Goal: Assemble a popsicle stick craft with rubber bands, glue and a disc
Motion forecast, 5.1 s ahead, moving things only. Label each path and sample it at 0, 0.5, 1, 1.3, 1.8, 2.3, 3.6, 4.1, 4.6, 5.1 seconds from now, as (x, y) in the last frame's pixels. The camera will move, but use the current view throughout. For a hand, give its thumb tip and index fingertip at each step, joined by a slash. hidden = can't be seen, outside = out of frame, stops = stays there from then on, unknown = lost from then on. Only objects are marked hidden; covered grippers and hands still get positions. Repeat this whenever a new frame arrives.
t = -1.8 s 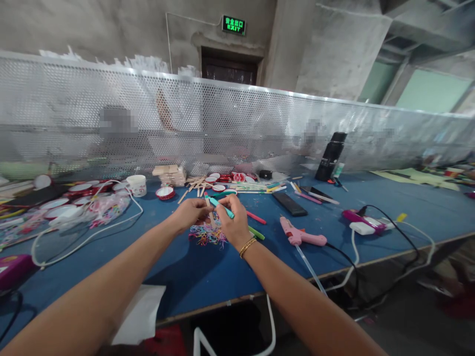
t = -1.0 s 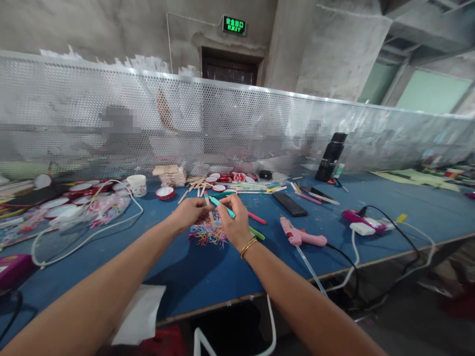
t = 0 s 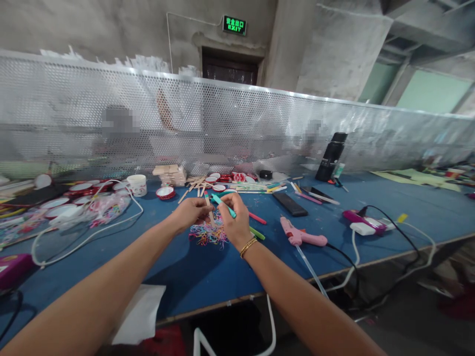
turquoise marker pen: (223, 206) (227, 206) (228, 206) (225, 206) (220, 209) (218, 211) stops
right hand: (222, 203)/(219, 203) (221, 203)/(217, 201) (223, 202)/(219, 198) (220, 204)/(219, 201) (218, 209)/(217, 204) (216, 212)/(214, 210) (214, 210)/(212, 208) stops

